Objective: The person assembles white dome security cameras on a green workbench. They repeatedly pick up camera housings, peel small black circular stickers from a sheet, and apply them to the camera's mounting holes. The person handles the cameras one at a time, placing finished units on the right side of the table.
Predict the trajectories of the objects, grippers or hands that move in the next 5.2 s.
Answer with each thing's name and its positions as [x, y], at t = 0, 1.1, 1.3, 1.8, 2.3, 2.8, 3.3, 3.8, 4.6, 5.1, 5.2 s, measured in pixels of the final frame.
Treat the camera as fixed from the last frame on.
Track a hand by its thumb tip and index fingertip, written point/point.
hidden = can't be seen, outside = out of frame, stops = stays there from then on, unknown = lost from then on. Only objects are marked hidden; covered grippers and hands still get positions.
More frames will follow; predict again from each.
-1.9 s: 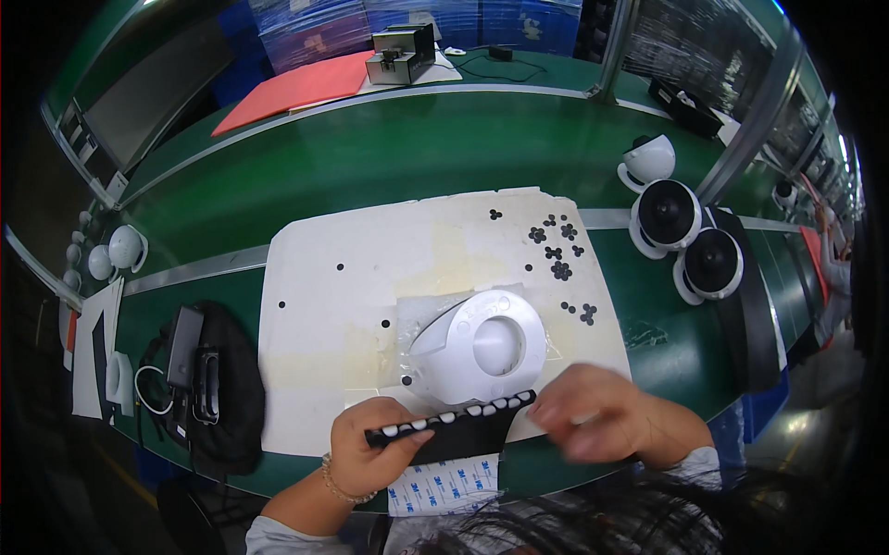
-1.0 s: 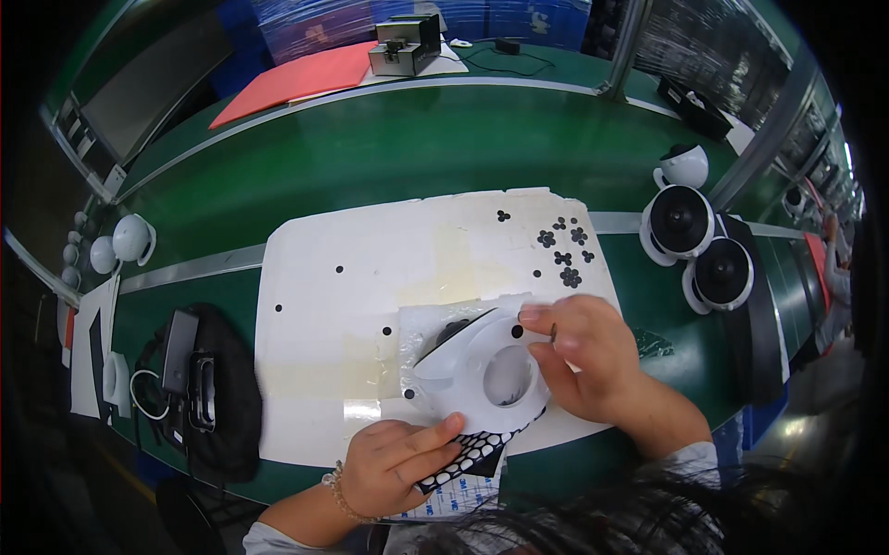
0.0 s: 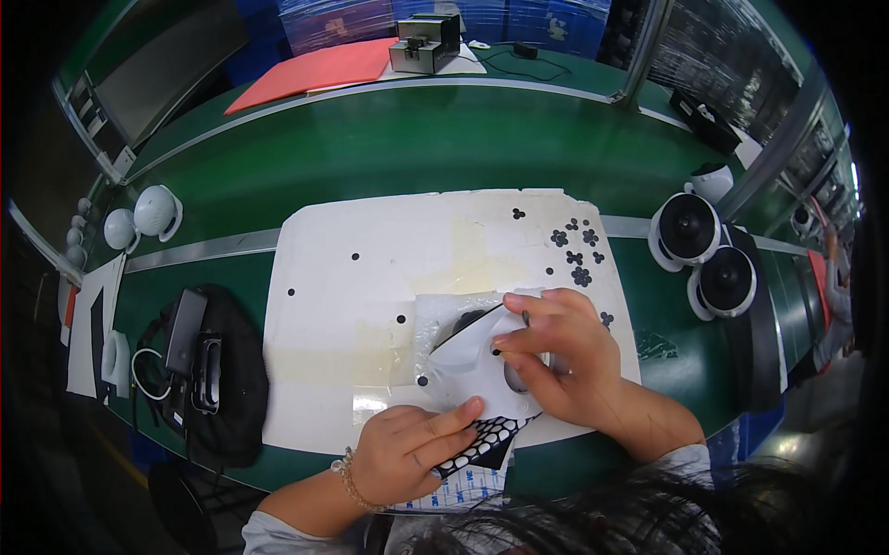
black sticker sheet: [479, 444] [481, 442] [483, 441] [483, 443] [487, 440] [493, 436] [493, 435] [490, 438] [513, 444] [528, 448] [524, 470]
white dome camera: [489, 364] [494, 362] [498, 357] [493, 358] [496, 355] [494, 353] [489, 355] [496, 354] [586, 147] stops
white dome camera: [157, 212] [157, 212] [157, 212] [157, 212] [157, 212] [157, 212] [157, 212] [157, 212] [226, 186] [342, 221] [405, 305]
left hand: [441, 452]/[467, 434] [448, 446]/[466, 433] [449, 448]/[467, 436] [447, 451]/[467, 435] [454, 451]/[464, 433] [455, 447]/[463, 434] [452, 447]/[462, 435] [454, 451]/[464, 435] [490, 468]/[493, 461] [479, 476]/[504, 458] [474, 485]/[498, 467]
right hand: [523, 347]/[525, 318] [526, 370]/[522, 355] [539, 402]/[542, 394] unknown

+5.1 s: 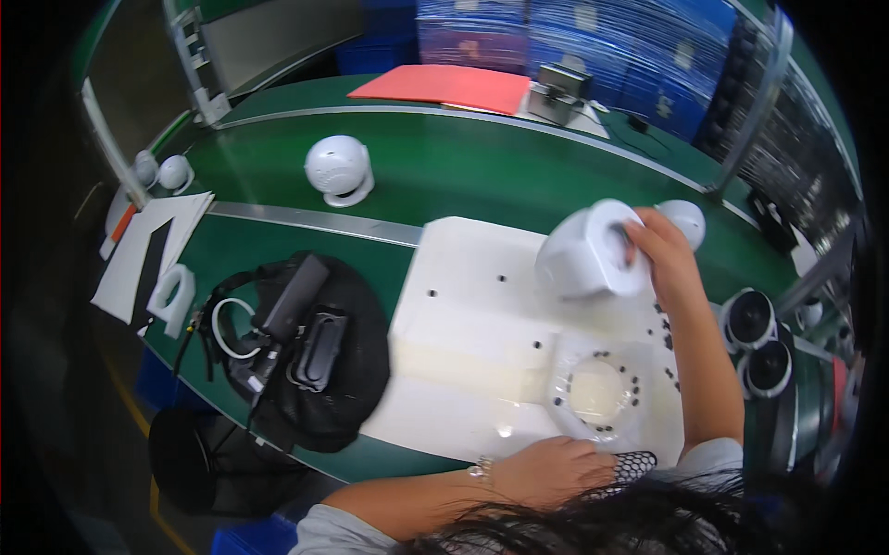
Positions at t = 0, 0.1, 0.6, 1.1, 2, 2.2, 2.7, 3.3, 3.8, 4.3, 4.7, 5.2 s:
black sticker sheet: [622, 469] [620, 485] [599, 455] [593, 458] [607, 459] [602, 459] stops
white dome camera: [590, 254] [634, 330] [637, 388] [646, 385] [646, 385] [639, 389] [646, 388] [665, 385] [652, 387] [651, 387] [654, 389] [659, 389]
left hand: [574, 491]/[601, 476] [573, 497]/[602, 481] [579, 459]/[577, 439] [583, 455]/[580, 440] [570, 470]/[589, 453] [555, 473]/[581, 456] [546, 483]/[583, 461] unknown
right hand: [629, 226]/[618, 224] [678, 298]/[664, 289] [654, 385]/[649, 363] [618, 469]/[626, 459] [623, 487]/[635, 475] [673, 369]/[694, 318] [670, 382]/[694, 333] [645, 394]/[665, 344] [642, 406]/[644, 399] [631, 438]/[633, 435] [625, 454]/[630, 436] [620, 468]/[623, 462]

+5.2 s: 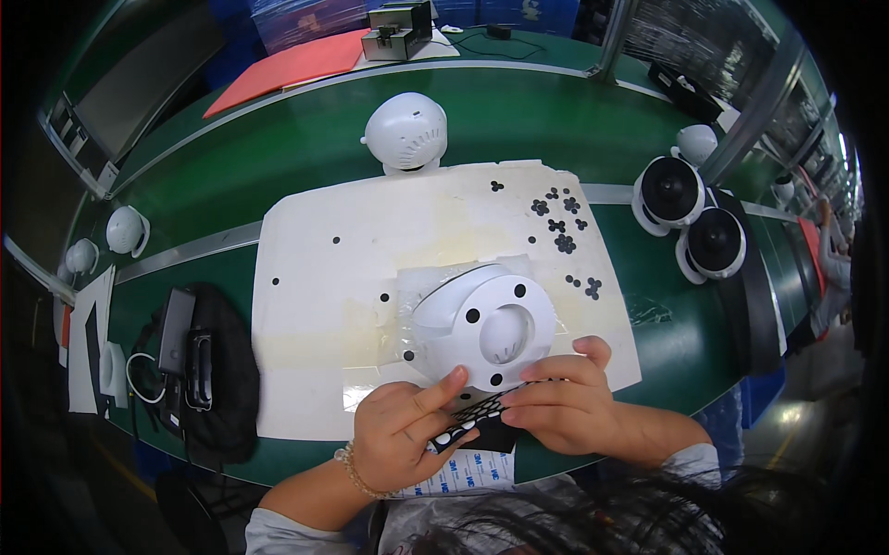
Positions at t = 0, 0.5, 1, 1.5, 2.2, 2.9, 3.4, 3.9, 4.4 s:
black sticker sheet: [482, 420] [492, 411] [494, 411] [487, 411] [502, 414] [481, 418] [463, 416] [455, 408] [453, 416]
white dome camera: [483, 327] [488, 322] [489, 323] [516, 280] [524, 123] [640, 125] stops
white dome camera: [407, 133] [407, 133] [407, 133] [407, 133] [407, 133] [481, 333] stops
left hand: [467, 431]/[446, 424] [447, 428]/[446, 417] [447, 427]/[446, 415] [457, 427]/[436, 420] [453, 443]/[485, 399] [455, 432]/[455, 402] [436, 415]/[430, 402] [420, 401]/[404, 394] [425, 411]/[411, 401]
right hand: [515, 420]/[508, 415] [549, 356]/[546, 349] [545, 361]/[540, 348] [587, 277]/[564, 262] [494, 169]/[504, 150] [529, 303]/[524, 265] [503, 409]/[499, 362] [543, 390]/[544, 367] [513, 433]/[498, 411]

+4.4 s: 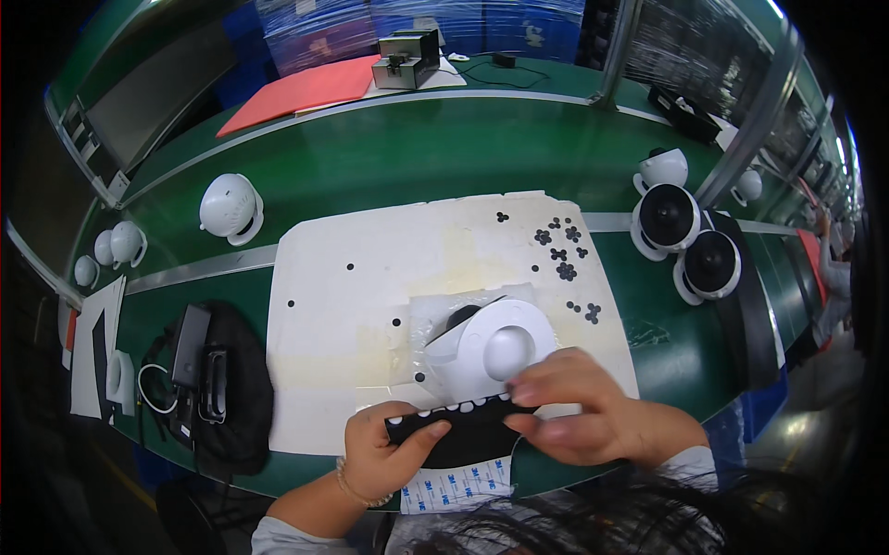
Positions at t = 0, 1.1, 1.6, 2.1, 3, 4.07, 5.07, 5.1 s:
black sticker sheet: [465, 429] [482, 429] [476, 436] [472, 435] [473, 432] [480, 430] stops
white dome camera: [490, 350] [487, 353] [484, 356] [474, 355] [469, 356] [481, 353] [488, 350] [488, 350]
left hand: [437, 426]/[425, 417] [451, 445]/[447, 431] [443, 444]/[452, 431] [444, 446]/[458, 425] [444, 444]/[459, 424] [448, 442]/[457, 426] stops
right hand: [521, 441]/[508, 419] [542, 385]/[529, 353] [530, 317]/[535, 255] [502, 342]/[503, 288] [489, 343]/[481, 310] [514, 390]/[514, 384] [502, 436]/[498, 432] [505, 437]/[502, 437]

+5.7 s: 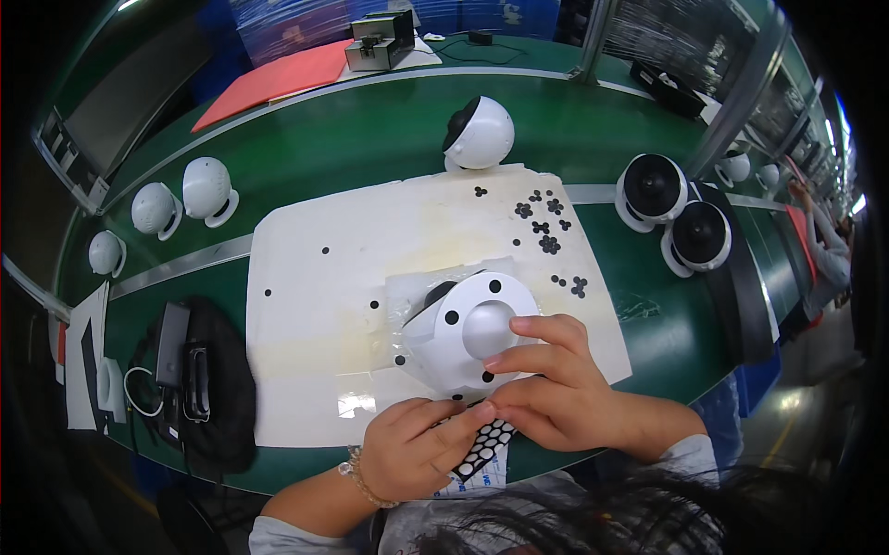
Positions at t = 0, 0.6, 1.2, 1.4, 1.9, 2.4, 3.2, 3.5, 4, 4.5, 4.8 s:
black sticker sheet: [479, 444] [493, 413] [488, 416] [490, 415] [495, 426] [489, 420] [470, 434] [453, 420] [419, 428] [399, 439] [398, 437]
white dome camera: [471, 333] [477, 332] [478, 331] [476, 330] [464, 149] [553, 106] stops
white dome camera: [479, 133] [479, 133] [479, 133] [479, 133] [479, 133] [590, 132] [456, 320] [459, 328] [438, 338] stops
left hand: [461, 436]/[472, 427] [446, 437]/[460, 421] [449, 433]/[456, 417] [449, 434]/[456, 418] [447, 447]/[463, 428] [445, 441]/[479, 410] [443, 444]/[445, 419] [425, 426]/[413, 404] [400, 429]/[380, 414] [383, 429]/[367, 420] [375, 429]/[361, 423]
right hand: [504, 411]/[503, 403] [539, 350]/[538, 343] [542, 359]/[539, 346] [545, 357]/[548, 322] [498, 189]/[489, 178] [555, 160]/[570, 153] [472, 295]/[462, 260] [501, 314]/[497, 263] [469, 420]/[451, 371] [476, 427]/[462, 428] [480, 420]/[459, 416]

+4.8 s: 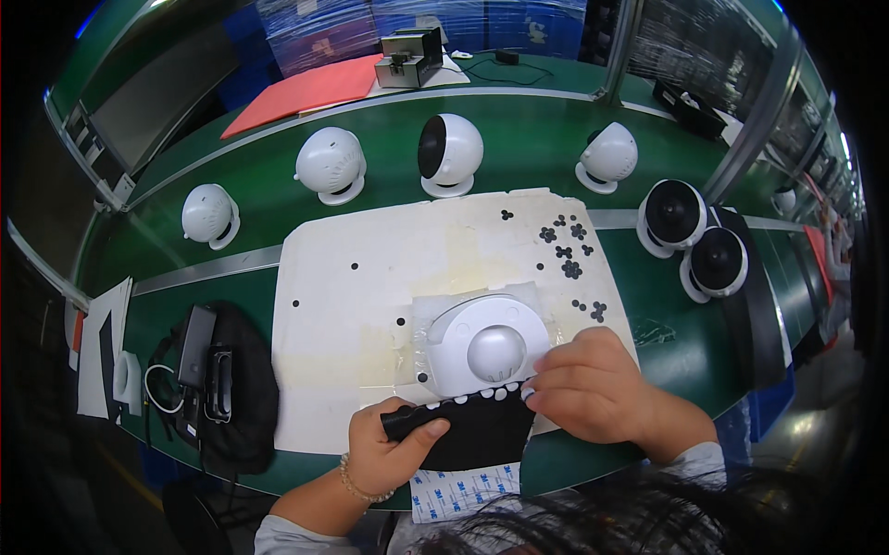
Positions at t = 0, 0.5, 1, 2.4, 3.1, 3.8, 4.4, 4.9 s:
black sticker sheet: [468, 427] [460, 427] [460, 428] [471, 431] [457, 429] [381, 432] stops
white dome camera: [488, 345] [488, 345] [488, 345] [472, 357] [459, 353] [426, 369] stops
white dome camera: [450, 154] [450, 154] [450, 154] [450, 154] [450, 154] [575, 178] [603, 250] [603, 250]
white dome camera: [331, 164] [331, 164] [331, 164] [331, 164] [331, 164] [331, 164] [470, 139] [437, 176]
white dome camera: [210, 215] [210, 215] [210, 215] [210, 215] [210, 215] [210, 215] [305, 154] [223, 321]
left hand: [437, 425]/[421, 421] [434, 420]/[418, 430] [444, 427]/[431, 428] [430, 450]/[438, 433] [415, 444]/[430, 428] [334, 411]/[338, 362] [337, 180]/[327, 134] [262, 356]/[240, 308]
right hand: [541, 409]/[531, 401] [535, 409]/[517, 400] [501, 430]/[503, 415] [505, 323]/[510, 255] [533, 251]/[566, 199] [587, 177]/[647, 142] [479, 145]/[530, 98] [515, 201]/[582, 125]

